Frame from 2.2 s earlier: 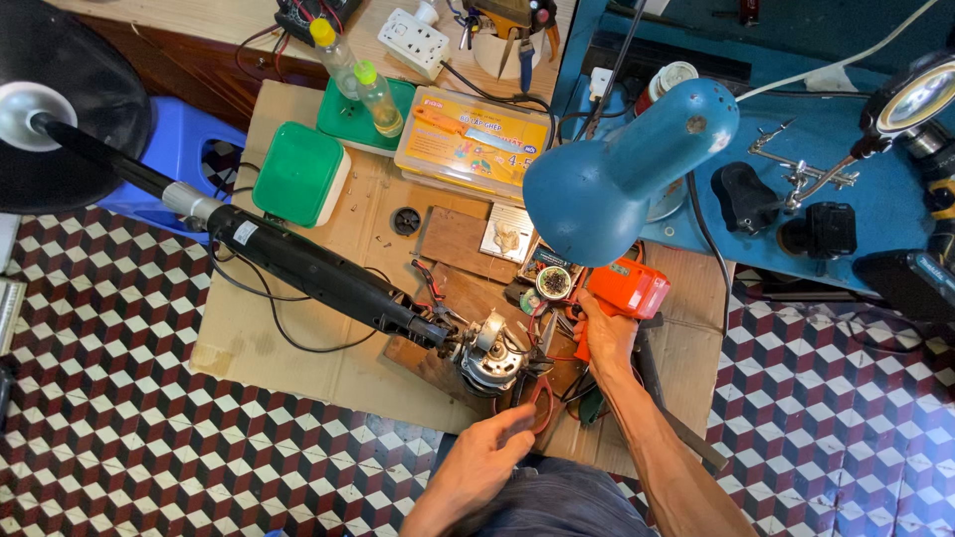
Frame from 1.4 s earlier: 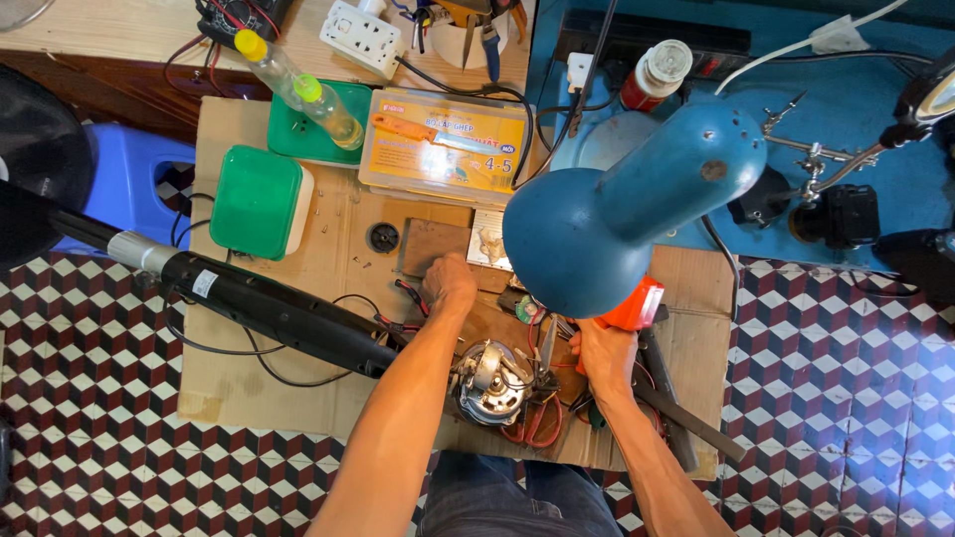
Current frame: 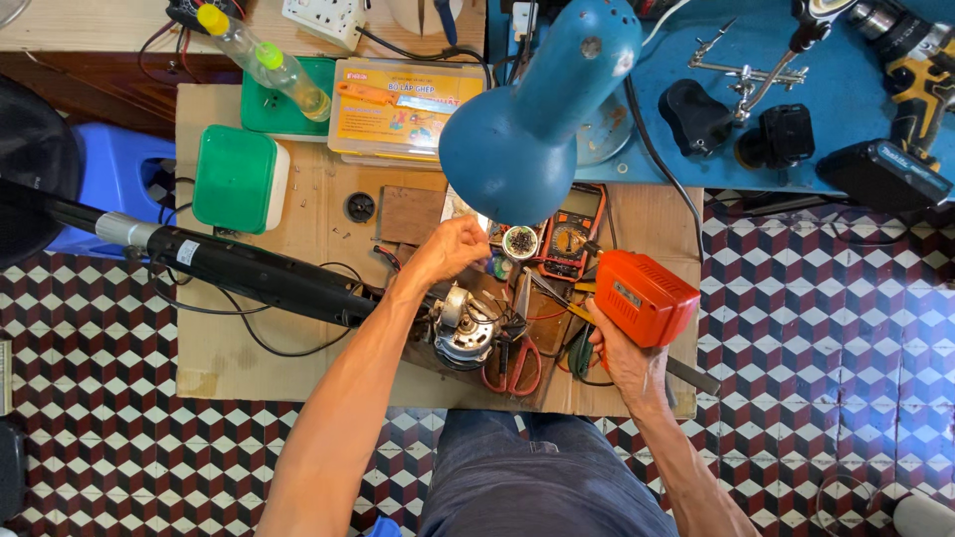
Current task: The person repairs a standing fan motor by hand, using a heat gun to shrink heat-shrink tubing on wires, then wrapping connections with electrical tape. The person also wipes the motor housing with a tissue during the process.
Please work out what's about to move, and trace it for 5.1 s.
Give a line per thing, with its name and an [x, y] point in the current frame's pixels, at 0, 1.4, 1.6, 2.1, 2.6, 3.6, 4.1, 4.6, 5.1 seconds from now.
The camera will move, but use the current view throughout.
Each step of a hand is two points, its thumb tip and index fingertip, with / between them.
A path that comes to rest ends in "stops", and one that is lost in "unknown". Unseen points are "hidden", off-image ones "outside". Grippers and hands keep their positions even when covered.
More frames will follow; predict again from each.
orange soldering gun: [642, 298] [649, 366] [640, 380] [633, 388] [629, 383] [624, 362] stops
left hand: [487, 248]/[483, 247] [497, 393]/[505, 386] [502, 389]/[504, 382] [500, 380]/[503, 374] [511, 367]/[512, 367] [511, 359]/[510, 358] stops
right hand: [592, 307]/[595, 311] [609, 395]/[612, 400] [597, 405]/[603, 409] [589, 406]/[594, 388] [586, 401]/[589, 367] [584, 389]/[590, 388] [581, 388]/[588, 384] [588, 389]/[593, 379] [583, 389]/[591, 392]

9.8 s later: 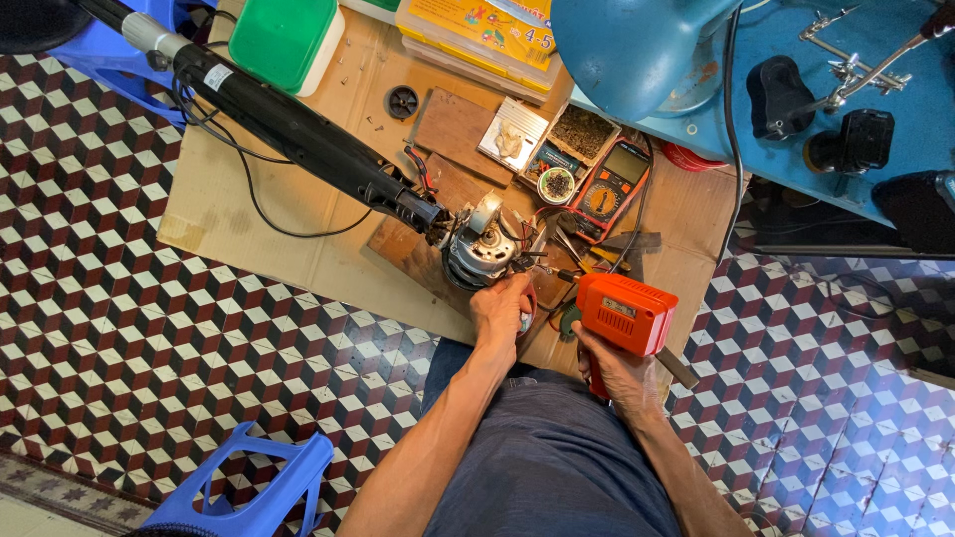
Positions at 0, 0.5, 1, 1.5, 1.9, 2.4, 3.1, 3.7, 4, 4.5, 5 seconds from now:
blue spool of solder wire: [524, 321] [524, 321] [512, 328] [500, 334] stops
left hand: [524, 275]/[530, 284] [526, 275]/[530, 285] [526, 281]/[531, 289] [505, 288]/[509, 294] [500, 293]/[508, 290] stops

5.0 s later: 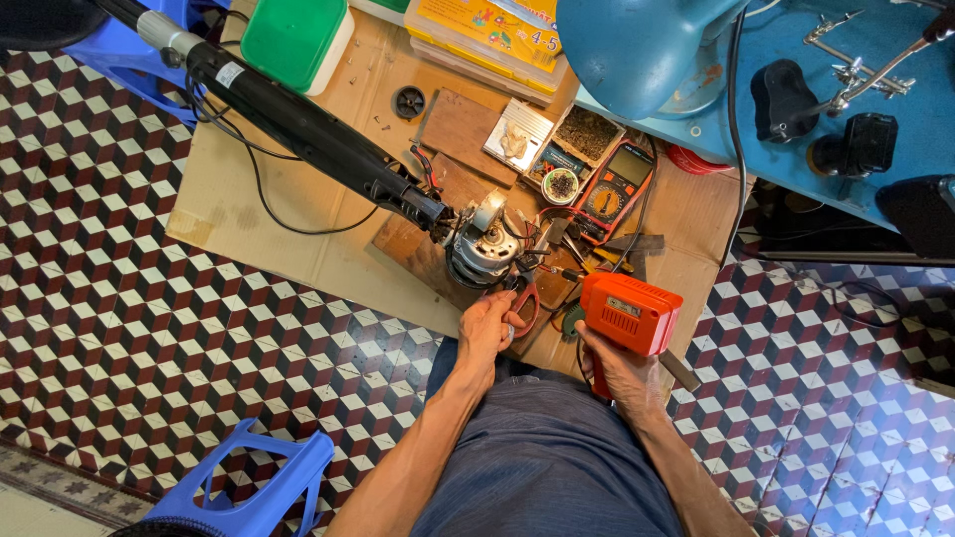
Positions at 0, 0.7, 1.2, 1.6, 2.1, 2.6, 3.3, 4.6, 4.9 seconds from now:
orange soldering gun: [627, 313] [624, 313] [623, 314] [625, 313] [630, 313] [639, 318] [674, 340] [690, 285] [687, 278]
blue spool of solder wire: [507, 331] [507, 332] [507, 333] [509, 333] [510, 333] [511, 332] hidden [555, 336] [554, 336]
left hand: [507, 298]/[513, 296] [508, 298]/[514, 295] [509, 298]/[515, 296] [508, 299]/[515, 296] [510, 297]/[516, 296] [508, 299]/[516, 295] [550, 309]/[552, 310] [536, 316]/[532, 313] [535, 311]/[532, 309]
right hand: [581, 328]/[583, 336] [578, 329]/[584, 332] [578, 330]/[581, 338] [580, 329]/[583, 337] [583, 329]/[587, 329] [592, 333]/[594, 327] [622, 345]/[623, 338] [687, 258]/[671, 258] [658, 271]/[662, 272]

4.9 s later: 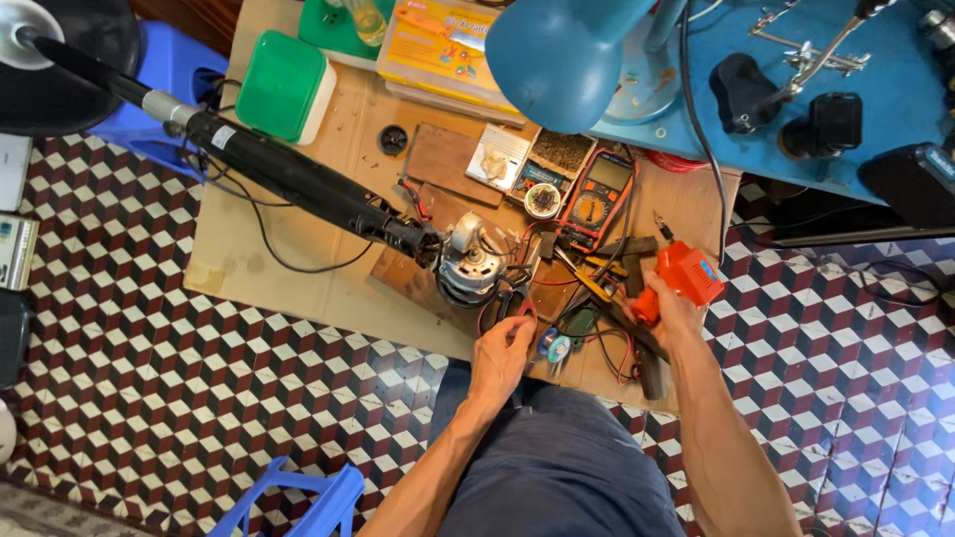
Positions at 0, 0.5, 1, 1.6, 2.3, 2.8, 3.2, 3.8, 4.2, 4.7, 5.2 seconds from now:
thin black electrical wire: [575, 298] [536, 289] [537, 303] [544, 301] [538, 312] [542, 312] [545, 308] [543, 311] [544, 310] stops
left hand: [525, 324]/[524, 323] [514, 304]/[505, 290] [525, 303]/[530, 295] [534, 298]/[536, 295] [525, 301]/[533, 297] [520, 283]/[526, 295] [520, 293]/[527, 299] [498, 276]/[508, 276] [514, 286]/[528, 281] [527, 291]/[540, 291] [527, 294]/[536, 296]
right hand: [651, 273]/[656, 274] [532, 293]/[527, 262] [543, 305]/[539, 302] [555, 296]/[549, 291] [544, 321]/[539, 307] [542, 322]/[553, 318] [548, 317]/[560, 311] [547, 318]/[556, 310] [549, 314]/[557, 306] [550, 311]/[558, 303] [550, 309]/[550, 311]

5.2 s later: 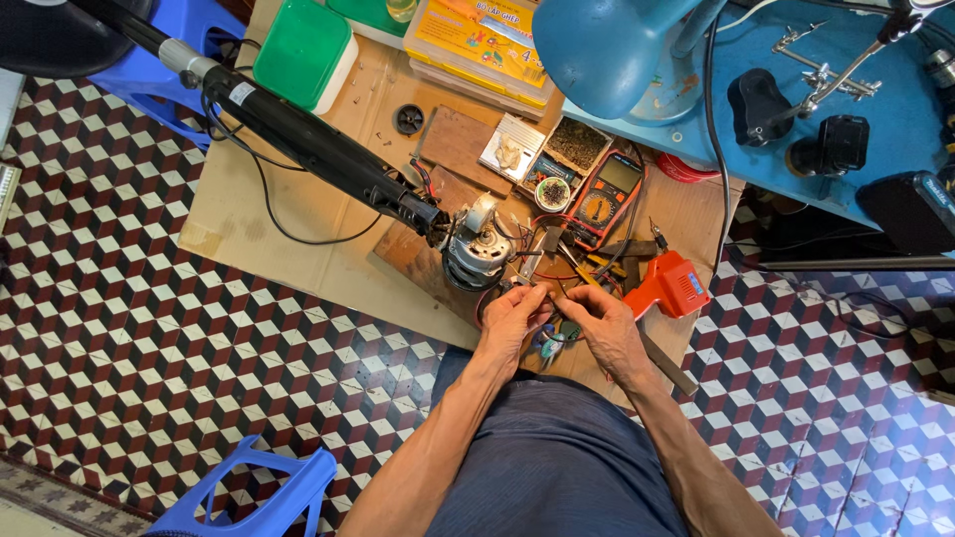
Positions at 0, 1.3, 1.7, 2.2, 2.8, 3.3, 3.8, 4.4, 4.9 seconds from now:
thin black electrical wire: [560, 297] [573, 283] [569, 281] [571, 281] [574, 278] [581, 281] [573, 281] [566, 285] [564, 285]
left hand: [540, 288]/[548, 291] [536, 257]/[537, 253] [527, 264]/[530, 259] [536, 265]/[541, 257] [526, 256]/[530, 253] [557, 246]/[556, 224] [463, 276]/[471, 262] [518, 259]/[524, 264] [522, 259]/[529, 267]
right hand: [564, 302]/[562, 305] [580, 273]/[578, 271] [576, 270]/[576, 268] [580, 270]/[576, 269] [601, 263]/[590, 262] [597, 275]/[588, 269] [590, 275]/[580, 270] [577, 291]/[569, 285] [575, 290]/[568, 285]

